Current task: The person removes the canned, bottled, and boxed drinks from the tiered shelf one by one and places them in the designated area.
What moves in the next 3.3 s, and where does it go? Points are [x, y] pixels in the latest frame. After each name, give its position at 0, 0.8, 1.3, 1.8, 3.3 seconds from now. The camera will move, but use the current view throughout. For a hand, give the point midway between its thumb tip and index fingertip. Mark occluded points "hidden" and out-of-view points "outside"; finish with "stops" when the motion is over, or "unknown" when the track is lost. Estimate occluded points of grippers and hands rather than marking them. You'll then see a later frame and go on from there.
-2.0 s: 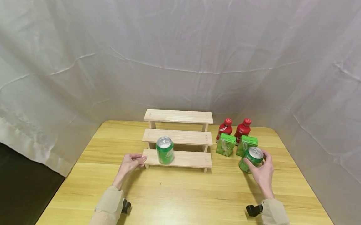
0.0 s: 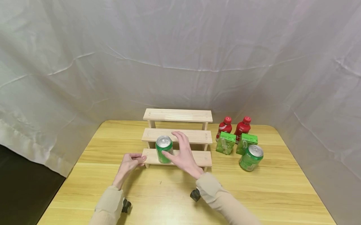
green soda can: [164, 149] [165, 149] [174, 149] [193, 147] [229, 155]
right hand: [169, 142] [164, 145] [173, 144] [193, 141] [232, 149]

